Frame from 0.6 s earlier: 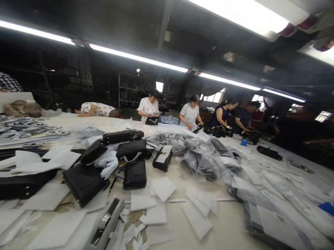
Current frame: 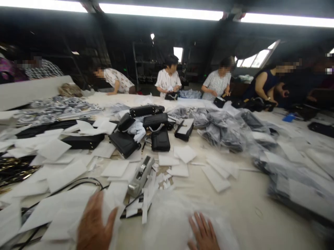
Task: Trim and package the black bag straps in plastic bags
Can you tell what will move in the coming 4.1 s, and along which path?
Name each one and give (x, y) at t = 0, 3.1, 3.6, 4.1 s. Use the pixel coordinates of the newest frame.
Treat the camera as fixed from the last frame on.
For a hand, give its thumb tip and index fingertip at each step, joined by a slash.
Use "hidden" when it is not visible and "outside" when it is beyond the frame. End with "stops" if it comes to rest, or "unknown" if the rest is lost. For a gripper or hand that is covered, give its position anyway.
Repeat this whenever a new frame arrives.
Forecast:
translucent printed plastic bag: hidden (206, 245) outside outside
left hand: (114, 208)/(101, 193) outside outside (169, 228)/(165, 209)
right hand: (187, 232)/(185, 217) (241, 199)/(248, 202) (270, 240)/(278, 247) outside

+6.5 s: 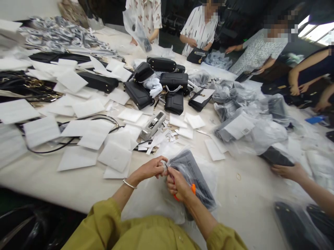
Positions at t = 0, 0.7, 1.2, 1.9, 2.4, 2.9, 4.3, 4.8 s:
thread snips with orange cord: (176, 178) (194, 190) (186, 180) (196, 216) (189, 234) (185, 227) (250, 233) (250, 233)
left hand: (163, 171)/(168, 163) (170, 179)/(169, 169) (167, 187)/(171, 187) (180, 217)/(182, 215) (178, 217)/(179, 213) (179, 216)/(180, 218) (137, 163)/(138, 168) (145, 150)/(146, 153)
right hand: (167, 166)/(166, 174) (193, 180)/(186, 186) (183, 171)/(177, 179) (193, 200)/(187, 208) (190, 221)/(185, 230) (187, 216)/(182, 223) (184, 181)/(189, 168) (185, 181)/(190, 168)

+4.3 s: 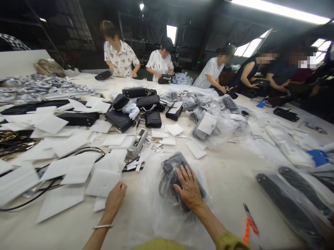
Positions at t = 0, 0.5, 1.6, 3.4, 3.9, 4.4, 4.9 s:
black handbag with clear film patch: (182, 181) (182, 181) (182, 181) (170, 173) (123, 150) (82, 129) (88, 132)
translucent printed plastic bag: (180, 191) (180, 191) (180, 191) hidden hidden (174, 189) (172, 191)
left hand: (128, 181)/(130, 186) (134, 166)/(136, 169) unknown
right hand: (176, 183)/(176, 169) (177, 184)/(177, 169) (173, 171)/(176, 159) unknown

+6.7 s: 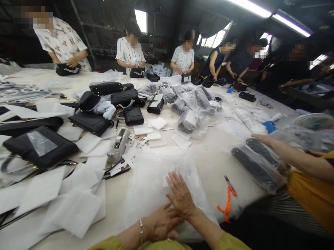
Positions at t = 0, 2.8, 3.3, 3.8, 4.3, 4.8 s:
black handbag with white foam-covered flap: (201, 99) (201, 99) (206, 102) (175, 160) (167, 165) (168, 135)
translucent plastic bag with barcode: (201, 99) (201, 99) (207, 98) (175, 155) (165, 159) (166, 127)
right hand: (171, 192)/(168, 179) (194, 113)/(199, 111) (218, 86)/(215, 90) (187, 119)/(186, 125) (185, 176)/(183, 181) (190, 122)/(192, 127)

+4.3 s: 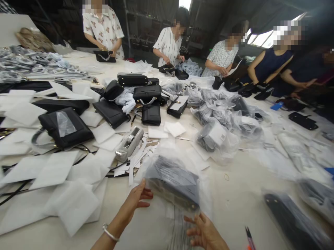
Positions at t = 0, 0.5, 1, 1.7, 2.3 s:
black handbag with white foam-covered flap: (173, 183) (183, 150) (168, 141) (167, 134) (167, 134)
translucent plastic bag with barcode: (173, 179) (186, 146) (190, 117) (168, 203) (175, 220)
left hand: (145, 178)/(150, 189) (151, 132)/(147, 142) (149, 88)/(153, 103) outside (155, 234)/(161, 199)
right hand: (194, 214)/(189, 213) (223, 153)/(222, 159) (242, 111)/(242, 112) (208, 193)/(201, 188) (203, 215)/(202, 207)

